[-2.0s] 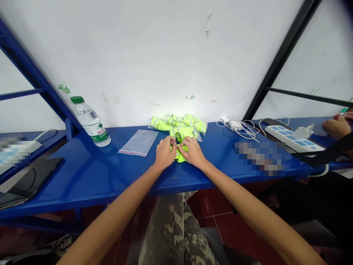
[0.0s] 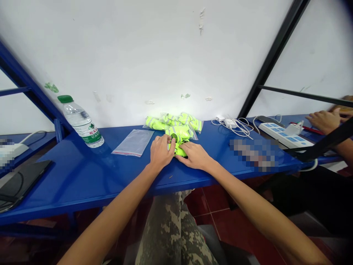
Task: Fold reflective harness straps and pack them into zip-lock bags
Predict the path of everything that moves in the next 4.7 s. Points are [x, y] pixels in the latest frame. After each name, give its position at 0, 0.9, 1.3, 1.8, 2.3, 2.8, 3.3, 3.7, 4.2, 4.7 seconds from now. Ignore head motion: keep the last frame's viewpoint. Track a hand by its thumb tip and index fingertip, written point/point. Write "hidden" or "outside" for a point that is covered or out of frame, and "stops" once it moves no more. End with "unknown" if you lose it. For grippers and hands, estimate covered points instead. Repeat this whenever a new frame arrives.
left hand: [173, 140]/[172, 141] [167, 137]/[166, 141] [169, 135]/[166, 139] [170, 137]/[169, 140] [173, 136]/[172, 132] [175, 136]/[170, 133] [172, 136]/[169, 135] [168, 135]/[166, 135] [167, 138]/[167, 133] [174, 141]/[173, 136]
right hand: [176, 156]/[179, 151] [176, 146]/[180, 151] [177, 143]/[179, 146] [177, 140]/[178, 146] [172, 158]/[172, 147] [170, 154]/[173, 150] [171, 153]/[179, 133] [171, 152]/[172, 141] [173, 153]/[172, 142] [177, 147]/[174, 140]

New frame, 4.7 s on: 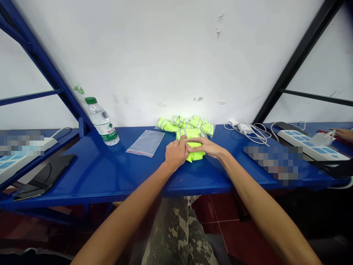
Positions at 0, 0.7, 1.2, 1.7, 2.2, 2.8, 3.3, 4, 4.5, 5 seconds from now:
neon yellow reflective harness: [192, 149] [191, 147] [185, 148] [184, 144] [189, 142] [191, 142] [191, 142] [188, 150] [186, 151] [189, 145]
clear zip-lock bag: [146, 144] [146, 144] [146, 144] [157, 144] [159, 143] [163, 146] [164, 145] [160, 139] [167, 139] [179, 135]
left hand: [186, 144]/[185, 138] [186, 140]/[185, 136] [174, 134]/[175, 135] [167, 142]/[168, 138] [170, 152]/[172, 146] [181, 143]/[178, 139] [183, 152]/[183, 140] [178, 137]/[177, 132] [185, 139]/[186, 137] [203, 160]/[196, 135]
right hand: [189, 150]/[185, 142] [189, 154]/[181, 141] [179, 154]/[177, 145] [181, 146]/[182, 139] [186, 144]/[188, 135] [189, 142]/[190, 134] [189, 142]/[190, 134] [183, 151]/[183, 143] [180, 148]/[185, 137] [191, 136]/[194, 139]

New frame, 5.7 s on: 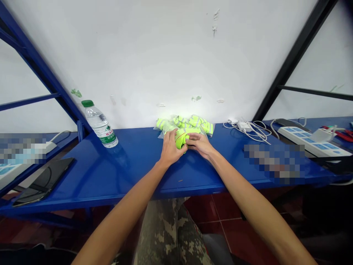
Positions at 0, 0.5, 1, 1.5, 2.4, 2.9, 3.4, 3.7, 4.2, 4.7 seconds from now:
neon yellow reflective harness: [180, 138] [178, 139] [175, 137] [174, 134] [174, 133] [174, 133] [176, 136] [177, 136] [176, 136] [173, 145]
clear zip-lock bag: [176, 135] [176, 136] [175, 136] [174, 134] [174, 134] [174, 133] [177, 136] [178, 137] [177, 137] [174, 145]
left hand: [185, 144]/[179, 130] [185, 144]/[182, 132] [182, 143]/[179, 134] [174, 141]/[175, 141] [173, 142]/[176, 142] [175, 148]/[180, 142] [181, 151]/[185, 134] [188, 148]/[188, 134] [187, 133]/[188, 127] [186, 133]/[181, 134]
right hand: [185, 142]/[187, 135] [183, 139]/[189, 138] [183, 142]/[187, 138] [180, 146]/[183, 143] [183, 139]/[185, 138] [188, 138]/[185, 135] [193, 135]/[191, 134] [195, 135]/[193, 133] [193, 136]/[194, 130] [188, 138]/[192, 130]

